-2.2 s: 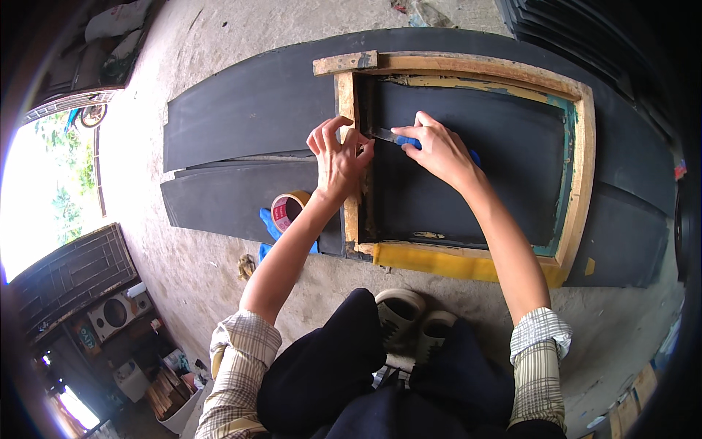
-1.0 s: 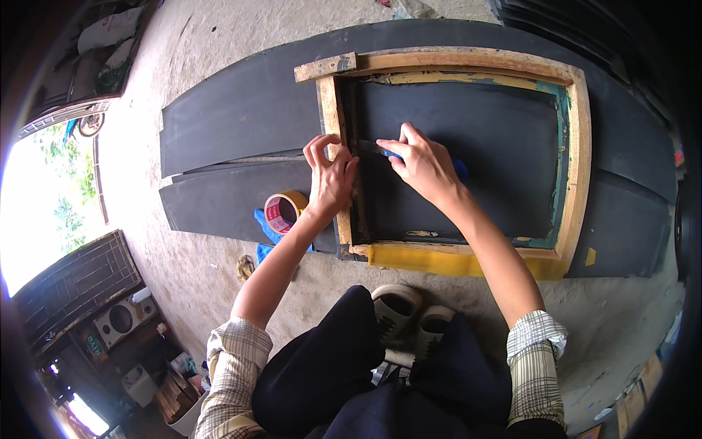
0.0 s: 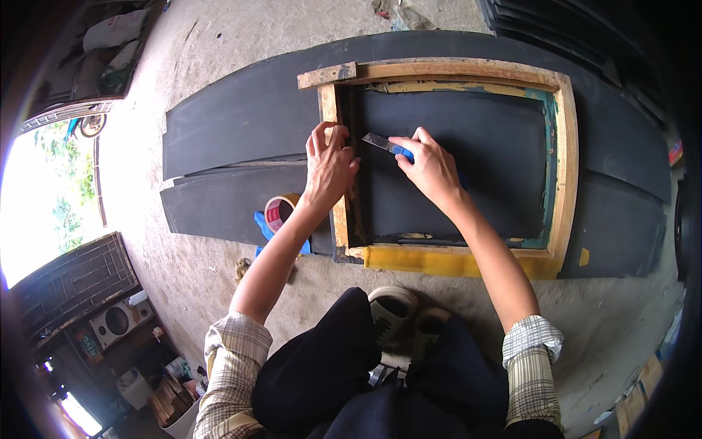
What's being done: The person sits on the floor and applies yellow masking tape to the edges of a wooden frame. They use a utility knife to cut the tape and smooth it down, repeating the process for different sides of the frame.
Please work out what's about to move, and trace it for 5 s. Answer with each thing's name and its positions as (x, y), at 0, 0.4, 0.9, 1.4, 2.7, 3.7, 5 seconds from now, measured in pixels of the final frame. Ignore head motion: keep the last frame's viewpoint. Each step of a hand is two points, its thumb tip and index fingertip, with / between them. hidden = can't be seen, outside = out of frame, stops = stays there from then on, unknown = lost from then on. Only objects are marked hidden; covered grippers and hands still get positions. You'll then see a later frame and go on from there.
blue utility knife: (404, 153) (401, 143) (402, 144) (418, 162) (401, 144) (404, 157) (402, 153)
left hand: (357, 163)/(349, 159) (358, 162)/(349, 158) (359, 197)/(351, 190) (362, 233)/(355, 217) (353, 183)/(343, 156) (355, 153)/(347, 149) (354, 161)/(346, 155)
right hand: (401, 156)/(395, 141) (398, 150)/(394, 134) (398, 149)/(396, 133) (413, 167)/(414, 151) (397, 149)/(406, 143) (378, 151)/(383, 142) (377, 149)/(381, 143)

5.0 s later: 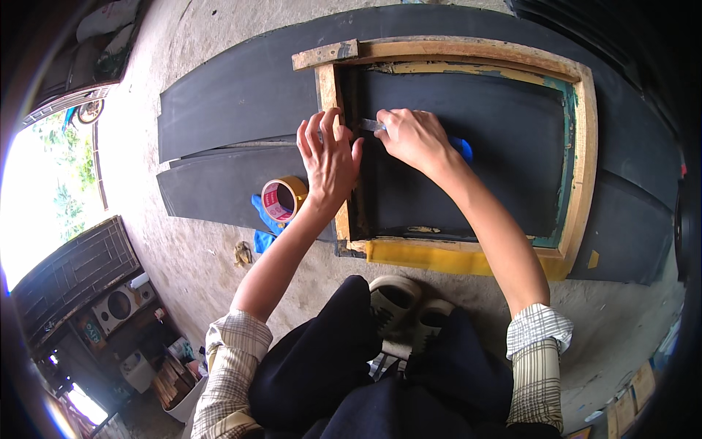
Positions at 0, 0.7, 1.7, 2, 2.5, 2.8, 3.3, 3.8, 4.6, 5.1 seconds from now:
blue utility knife: (410, 136) (408, 130) (410, 128) (417, 124) (413, 129) (413, 130) (412, 130) (401, 128) (403, 167) (402, 172)
left hand: (358, 143)/(349, 136) (355, 142)/(350, 138) (355, 142)/(350, 138) (359, 140)/(345, 129) (352, 132)/(349, 124) (353, 132)/(350, 124) (374, 164)/(373, 155) (340, 160)/(337, 150) (359, 169)/(350, 166) (360, 169)/(355, 168)
right hand: (383, 131)/(387, 124) (384, 131)/(388, 125) (386, 131)/(390, 126) (396, 124)/(400, 118) (392, 125)/(398, 121) (390, 125)/(396, 119) (389, 123)/(395, 118) (390, 128)/(395, 115) (392, 162)/(404, 167) (388, 166)/(398, 172)

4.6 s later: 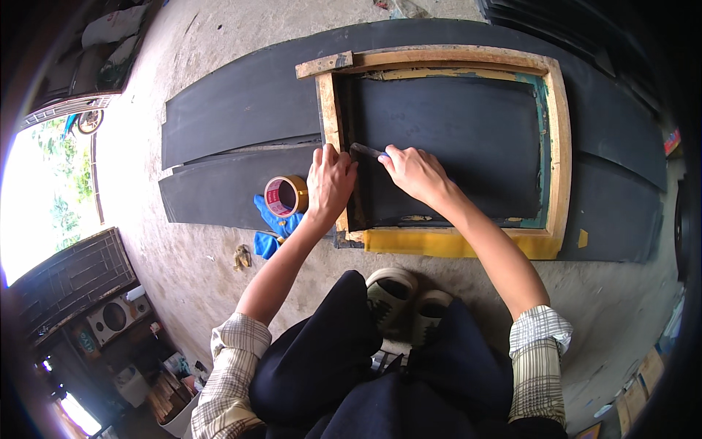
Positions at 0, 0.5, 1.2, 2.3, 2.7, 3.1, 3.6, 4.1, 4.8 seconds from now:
blue utility knife: (395, 162) (394, 167) (393, 172) (406, 155) (403, 154) (399, 157) (399, 151) (393, 142) (402, 174)
left hand: (355, 166)/(346, 164) (356, 166)/(351, 166) (359, 173)/(349, 170) (355, 182)/(325, 163) (357, 172)/(322, 160) (356, 166)/(321, 152) (354, 172)/(342, 146) (359, 172)/(346, 161) (357, 186)/(350, 182)
right hand: (385, 157)/(396, 163) (381, 162)/(390, 168) (383, 166)/(391, 174) (394, 150)/(402, 164) (391, 149)/(399, 163) (388, 153)/(396, 164) (392, 150)/(400, 145) (387, 143)/(391, 133) (386, 173)/(387, 165)

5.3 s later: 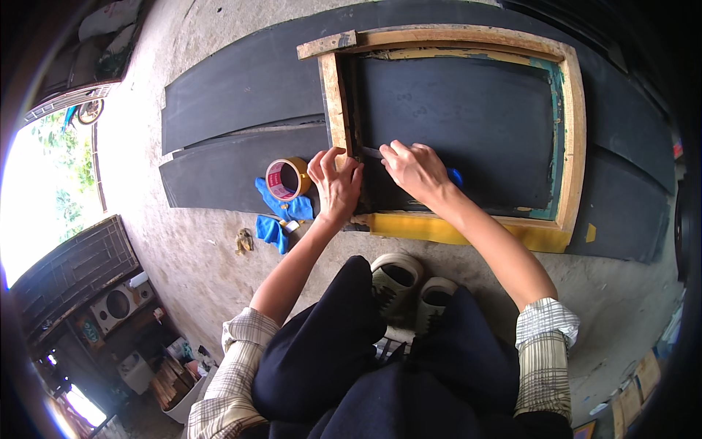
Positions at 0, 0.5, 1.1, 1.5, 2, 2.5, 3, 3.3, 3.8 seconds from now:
blue utility knife: (406, 162) (405, 166) (408, 181) (403, 184) (408, 183) (408, 179) (412, 178) (413, 178) (422, 170)
right hand: (388, 159)/(391, 156) (397, 164)/(401, 159) (382, 162)/(392, 172) (376, 165)/(386, 178) (380, 166)/(391, 183) (377, 167)/(395, 181) (379, 169)/(395, 180) (377, 170)/(393, 180) (390, 154)/(406, 172)

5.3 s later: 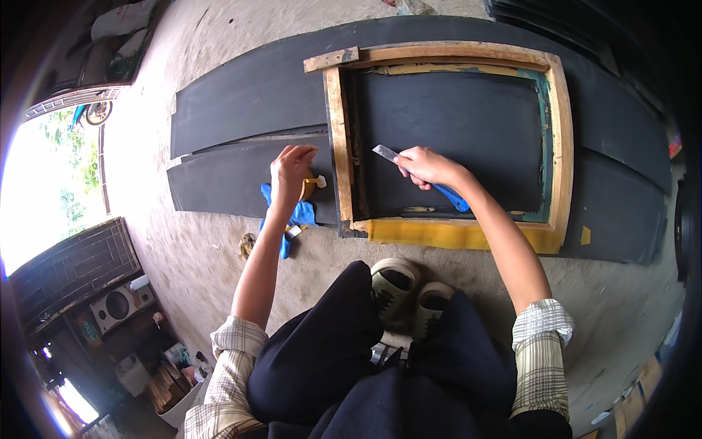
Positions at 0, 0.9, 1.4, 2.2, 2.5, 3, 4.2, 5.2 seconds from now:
blue utility knife: (422, 176) (411, 169) (412, 166) (407, 132) (403, 128) (405, 129) (414, 144) (418, 178)
left hand: (313, 152)/(311, 151) (345, 133)/(339, 129) (360, 146)/(353, 135) (358, 132)/(350, 120) (357, 137)/(352, 130) (358, 139)/(352, 134) (307, 148)/(316, 154) (357, 207)/(354, 190)
right hand: (397, 158)/(411, 174) (396, 173)/(398, 156) (399, 171)/(401, 156) (398, 125)/(403, 125) (382, 122)/(391, 122) (379, 126)/(387, 126) (406, 145)/(415, 143) (405, 177)/(411, 168)

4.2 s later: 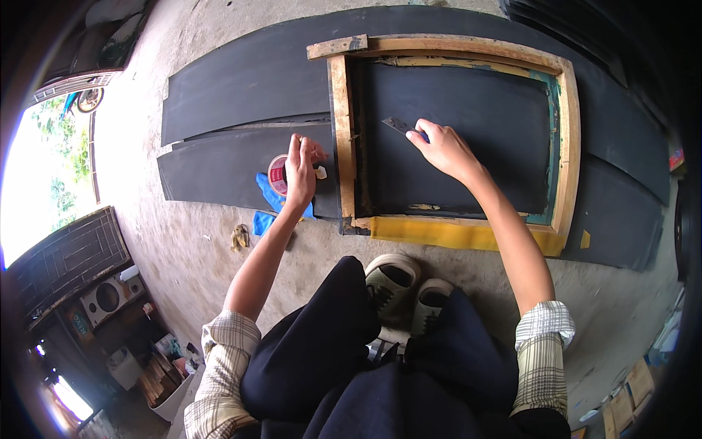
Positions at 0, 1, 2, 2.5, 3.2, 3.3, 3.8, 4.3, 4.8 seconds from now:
blue utility knife: (422, 138) (426, 174) (445, 170) (495, 192) (277, 214) (282, 209) (275, 236) stops
small scrap of tape: hidden hidden hidden (285, 188) (249, 237) (255, 237) (262, 227) (266, 224) (270, 222)
left hand: (308, 137)/(317, 144) (357, 200)/(356, 183) (363, 185)/(359, 172) (288, 188)/(287, 179) (246, 238)/(246, 234) (253, 237)/(253, 235) (250, 232)/(261, 218) (255, 239)/(274, 219) (283, 241)/(273, 222)
right hand: (413, 138)/(421, 136) (409, 172)/(416, 163) (424, 157)/(435, 155) (467, 178)/(480, 163) (293, 203)/(269, 181) (296, 199)/(277, 177) (265, 229)/(257, 215) (270, 223)/(263, 217) (273, 219)/(270, 218)

